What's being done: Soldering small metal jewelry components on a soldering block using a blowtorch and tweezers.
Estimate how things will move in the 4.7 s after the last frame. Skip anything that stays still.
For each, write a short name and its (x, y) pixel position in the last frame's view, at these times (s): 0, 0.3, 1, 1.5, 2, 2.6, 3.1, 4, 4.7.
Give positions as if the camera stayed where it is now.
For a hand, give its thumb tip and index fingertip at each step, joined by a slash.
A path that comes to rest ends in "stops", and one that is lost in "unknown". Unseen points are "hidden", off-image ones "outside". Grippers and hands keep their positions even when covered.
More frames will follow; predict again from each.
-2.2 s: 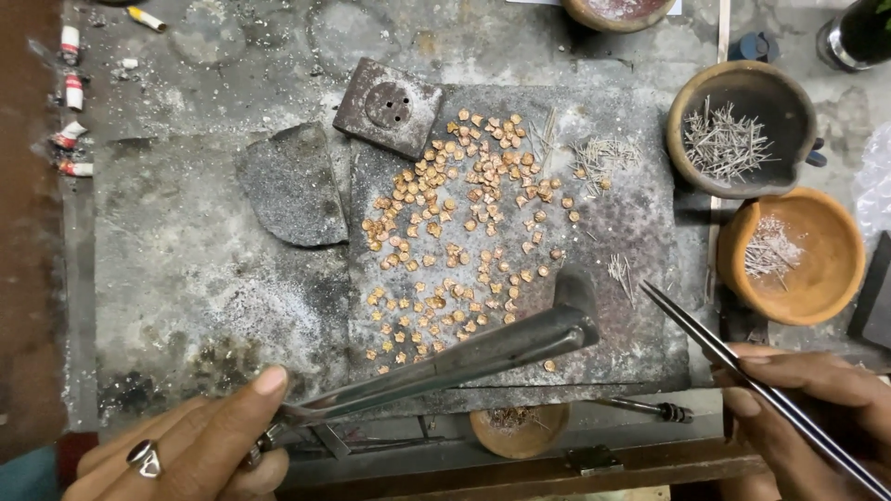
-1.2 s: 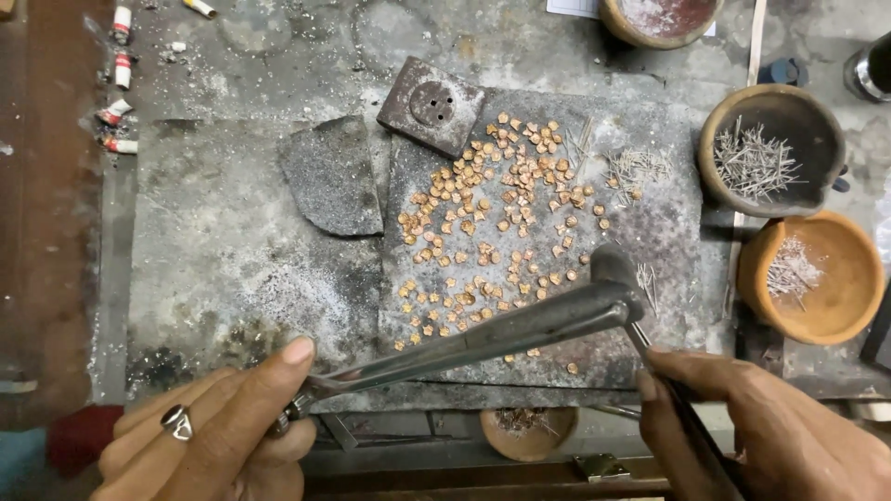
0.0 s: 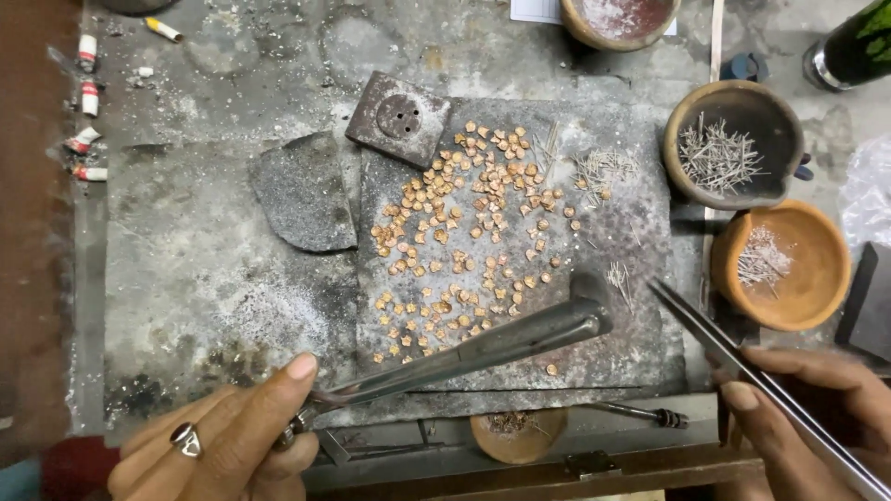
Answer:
metal blowtorch: (466, 358) (465, 349) (469, 345) (495, 336) (530, 336) (532, 335) (531, 337) (442, 426) (462, 445)
steel tweezers: (763, 383) (749, 404) (750, 406) (769, 372) (750, 363) (745, 359) (743, 358) (711, 425) (699, 426)
left hand: (273, 399)/(303, 358) (287, 409)/(312, 354) (299, 378)/(319, 350) (349, 377)/(360, 345) (404, 375)/(404, 339) (404, 366)/(408, 338) (408, 372)/(410, 342) (250, 451)/(271, 410) (303, 465)/(313, 429)
right hand: (729, 381)/(761, 359) (719, 395)/(736, 373) (721, 394)/(737, 383) (758, 367)/(778, 350) (725, 352)/(744, 348) (715, 335)/(734, 336) (714, 335)/(735, 337) (693, 423)/(712, 422) (680, 429)/(696, 415)

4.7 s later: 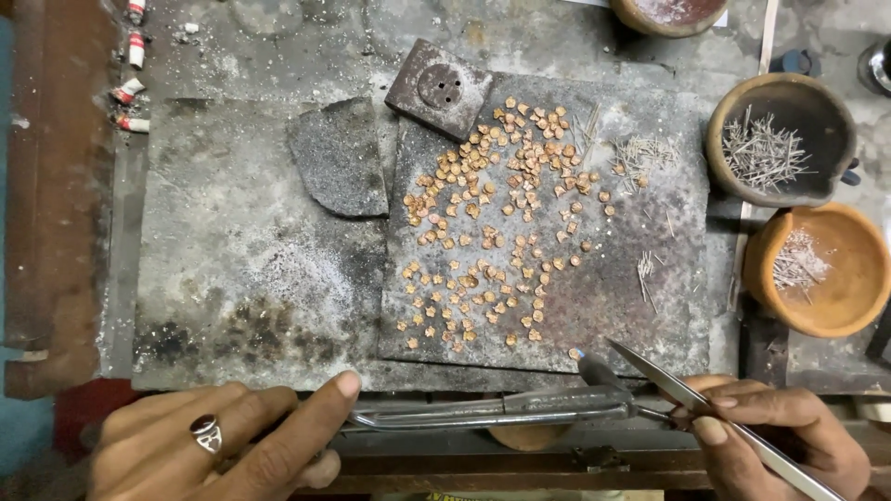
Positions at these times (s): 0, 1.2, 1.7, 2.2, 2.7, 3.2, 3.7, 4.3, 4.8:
metal blowtorch: (490, 411) (495, 408) (495, 408) (497, 405) (491, 391) (428, 336) (495, 322) (533, 309) (524, 313)
steel tweezers: (724, 420) (718, 417) (720, 420) (731, 427) (737, 430) (756, 476) (781, 417) (778, 375) (766, 364)
left hand: (332, 415)/(346, 379) (342, 413)/(350, 378) (346, 410)/(357, 374) (355, 418)/(360, 381) (325, 408)/(342, 372) (268, 459)/(263, 333) (327, 359)/(351, 322) (403, 356)/(412, 310) (394, 362)/(400, 313)
right hand: (703, 422)/(722, 410) (699, 424)/(718, 405) (692, 419)/(712, 403) (693, 413)/(713, 407) (688, 411)/(710, 406) (716, 485)/(733, 460) (753, 410)/(760, 399) (741, 351)/(768, 348) (722, 331)/(746, 329)

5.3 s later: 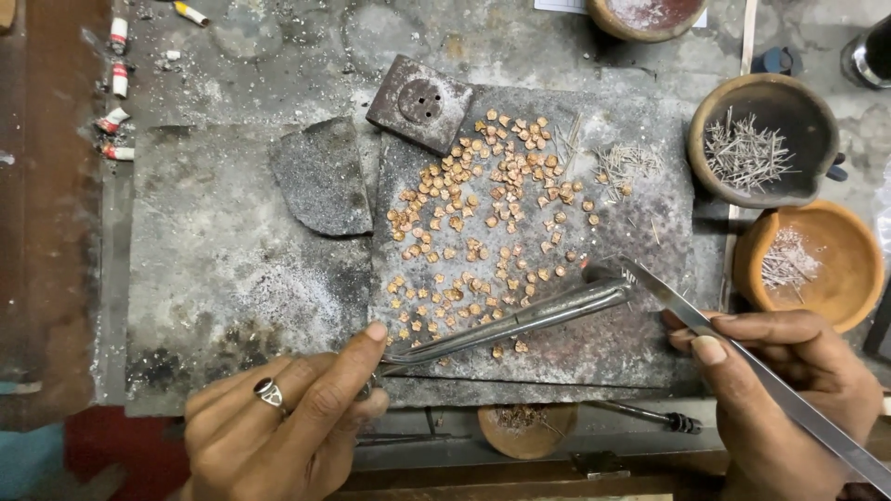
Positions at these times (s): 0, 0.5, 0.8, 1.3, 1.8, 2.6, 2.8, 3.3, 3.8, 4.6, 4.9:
metal blowtorch: (504, 328) (496, 331) (456, 354) (431, 405) (430, 404) (436, 404) (439, 400) (435, 398) (423, 387) (445, 363) (447, 359)
steel tweezers: (746, 365) (748, 366) (710, 397) (668, 400) (649, 403) (647, 400) (647, 402) (646, 401) (688, 422) (768, 410) (758, 406)
left hand: (374, 386)/(380, 334) (365, 383)/(369, 339) (301, 408)/(300, 360) (287, 427)/(280, 392) (290, 430)/(283, 398) (302, 423)/(292, 393) (307, 426)/(297, 390) (291, 418)/(291, 390) (221, 459)/(219, 375) (274, 445)/(277, 353) (276, 426)/(279, 355)
right hand: (701, 335)/(727, 330) (700, 338)/(726, 330) (712, 418)/(727, 398) (663, 413)/(682, 402) (636, 406)/(658, 398) (633, 406)/(657, 400) (630, 408)/(656, 399) (630, 402)/(655, 402) (679, 431)/(695, 413) (722, 395)/(735, 375) (711, 383)/(728, 368)

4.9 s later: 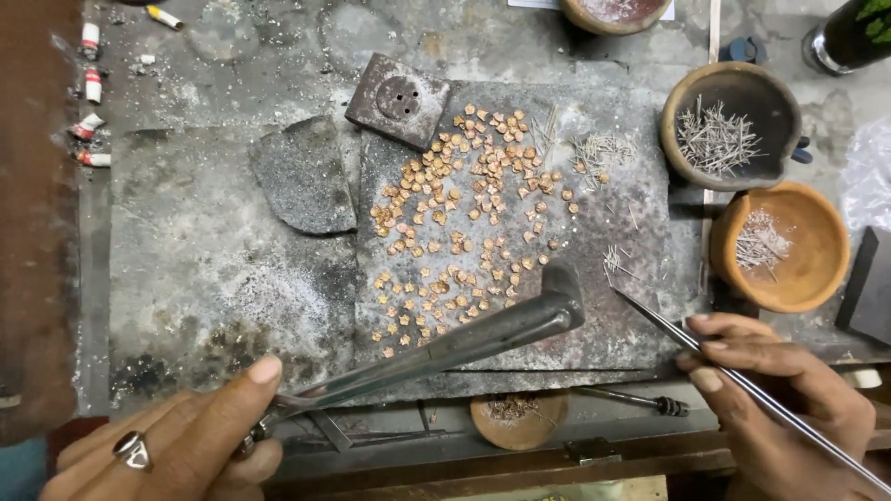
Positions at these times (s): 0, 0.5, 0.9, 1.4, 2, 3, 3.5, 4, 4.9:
metal blowtorch: (439, 354) (460, 351) (480, 321) (486, 308) (488, 310) (488, 302) (492, 302) (492, 303) (406, 375)
steel tweezers: (741, 384) (769, 360) (771, 352) (775, 336) (778, 290) (729, 310) (723, 304) (722, 303) (672, 358)
left hand: (269, 428)/(269, 356) (295, 402)/(301, 351) (338, 351)/(340, 331) (351, 350)/(355, 318) (348, 355)/(352, 322) (369, 363)/(371, 320) (377, 353)/(372, 317) (377, 362)/(374, 318) (248, 424)/(237, 375)
right hand: (696, 365)/(711, 349) (730, 370)/(736, 332) (763, 377)/(766, 352) (806, 355)/(790, 324) (802, 278)/(805, 294) (698, 291)/(726, 297) (697, 286)/(720, 292) (700, 285)/(720, 291) (667, 356)/(689, 355)

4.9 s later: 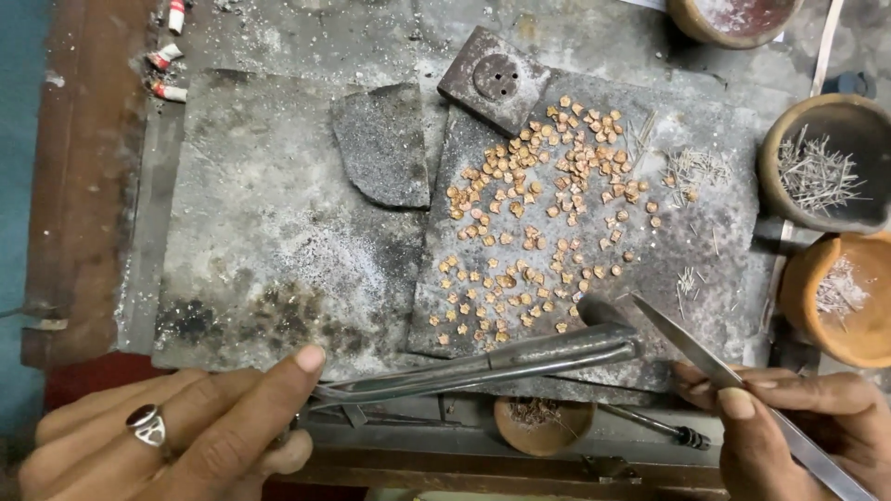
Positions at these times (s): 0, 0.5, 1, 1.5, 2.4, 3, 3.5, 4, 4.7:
metal blowtorch: (480, 369) (512, 364) (512, 362) (517, 363) (505, 352) (477, 341) (463, 336) (579, 326) (581, 314)
steel tweezers: (741, 394) (707, 392) (703, 388) (698, 388) (720, 408) (787, 491) (806, 436) (817, 397) (792, 358)
left hand: (311, 393)/(315, 342) (365, 384)/(361, 343) (368, 369)/(368, 345) (370, 367)/(370, 343) (335, 371)/(336, 335) unknown
right hand: (736, 391)/(759, 393) (702, 394)/(741, 409) (701, 397)/(737, 401) (695, 393)/(733, 400) (691, 386)/(722, 406) (782, 469)/(813, 462) (763, 422)/(793, 414) (804, 400)/(815, 395) (767, 343)/(794, 341)

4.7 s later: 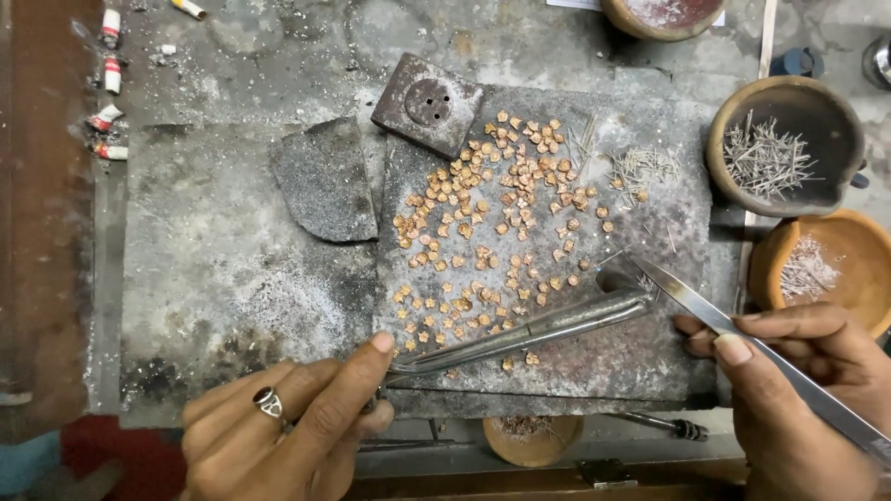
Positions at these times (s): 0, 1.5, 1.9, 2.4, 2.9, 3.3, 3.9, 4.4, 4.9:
metal blowtorch: (518, 337) (493, 333) (405, 337) (431, 455) (445, 459) (447, 454) (448, 452) (446, 448) (429, 406)
steel tweezers: (755, 351) (747, 346) (693, 417) (678, 419) (673, 423) (668, 424) (665, 426) (663, 426) (673, 433)
left hand: (378, 376)/(384, 340) (344, 383)/(342, 349) (177, 443)/(192, 355) (266, 468)/(261, 439) (278, 470)/(281, 439) (282, 464)/(287, 435) (289, 467)/(289, 436) (297, 459)/(293, 432) (223, 455)/(239, 406)
right hand: (729, 337)/(756, 333) (738, 335)/(760, 331) (701, 439)/(725, 427) (682, 437)/(703, 431) (682, 449)/(683, 428) (674, 445)/(692, 429) (670, 444)/(690, 436) (663, 442)/(687, 439) (662, 445)/(681, 438)

